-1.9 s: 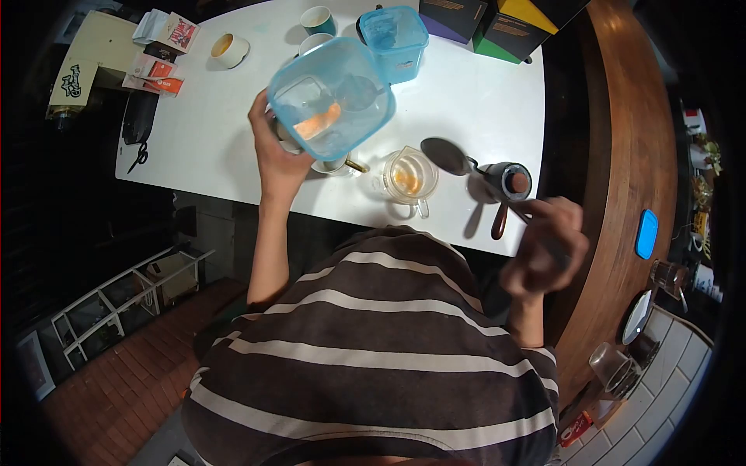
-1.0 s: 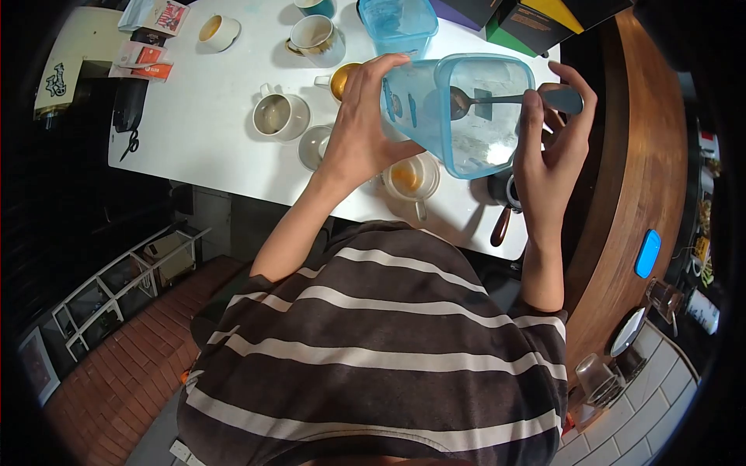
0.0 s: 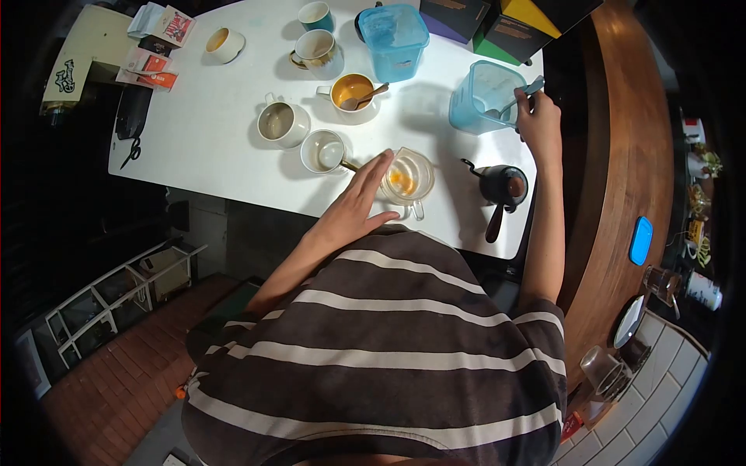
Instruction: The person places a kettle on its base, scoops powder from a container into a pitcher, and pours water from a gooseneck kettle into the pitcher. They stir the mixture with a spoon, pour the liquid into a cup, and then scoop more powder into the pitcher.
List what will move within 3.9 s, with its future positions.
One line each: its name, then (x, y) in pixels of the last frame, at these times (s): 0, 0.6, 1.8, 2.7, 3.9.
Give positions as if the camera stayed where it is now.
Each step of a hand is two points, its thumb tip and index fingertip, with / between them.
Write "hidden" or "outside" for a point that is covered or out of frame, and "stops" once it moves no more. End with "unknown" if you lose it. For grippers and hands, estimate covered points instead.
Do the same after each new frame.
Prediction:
long gray metal spoon: (515, 100) (475, 73) stops
black gooseneck kettle: (502, 185) (502, 185) (512, 189) (512, 180) (518, 177)
left hand: (398, 212)/(392, 152) (405, 205)/(391, 146) (412, 206)/(401, 154) stops
right hand: (517, 86)/(523, 102) (533, 90)/(539, 103) (528, 199)/(506, 226) (519, 195)/(504, 228) (516, 195)/(519, 233)

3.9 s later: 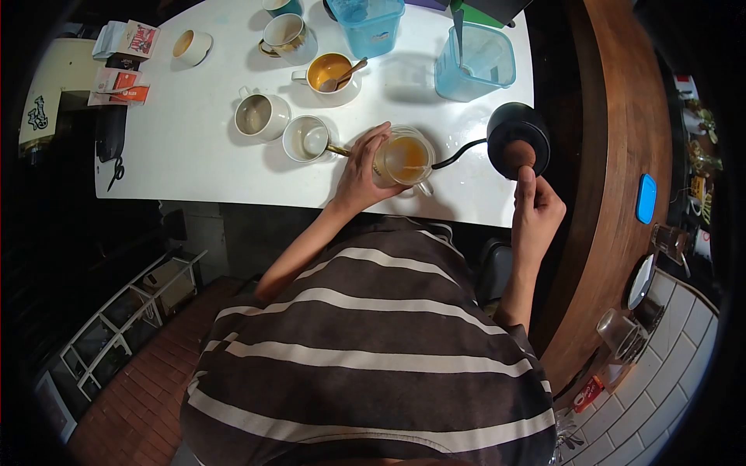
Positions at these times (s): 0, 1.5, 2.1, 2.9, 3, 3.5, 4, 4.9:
black gooseneck kettle: (519, 141) (514, 121) (504, 122) (492, 104) (490, 104) (490, 114) (486, 103) (497, 114)
right hand: (519, 161)/(525, 200) (500, 148)/(523, 183) (492, 154)/(521, 178) (480, 139)/(512, 160) (479, 139)/(511, 160) (481, 153)/(514, 168) (475, 142)/(511, 159) (491, 140)/(513, 172)

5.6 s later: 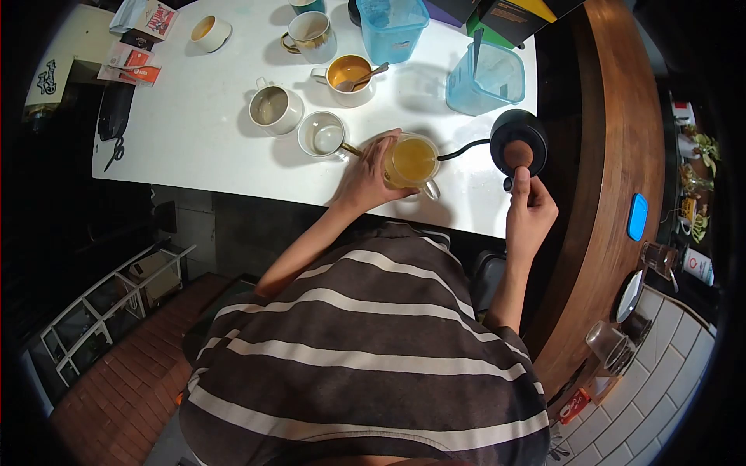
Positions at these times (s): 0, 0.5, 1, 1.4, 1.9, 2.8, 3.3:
black gooseneck kettle: (519, 143) (509, 144) (503, 164) (505, 165) (504, 157) (498, 148) (498, 148)
left hand: (415, 189)/(394, 129) (414, 189)/(394, 129) (415, 189)/(397, 130) (418, 195)/(391, 126) (382, 217)/(378, 189) (294, 162)/(289, 181) (247, 187)/(255, 196)
right hand: (517, 162)/(519, 197) (513, 162)/(510, 194) (526, 174)/(504, 202) (524, 175)/(504, 198) (519, 165)/(499, 189) (516, 161)/(492, 180) (457, 169)/(453, 177)

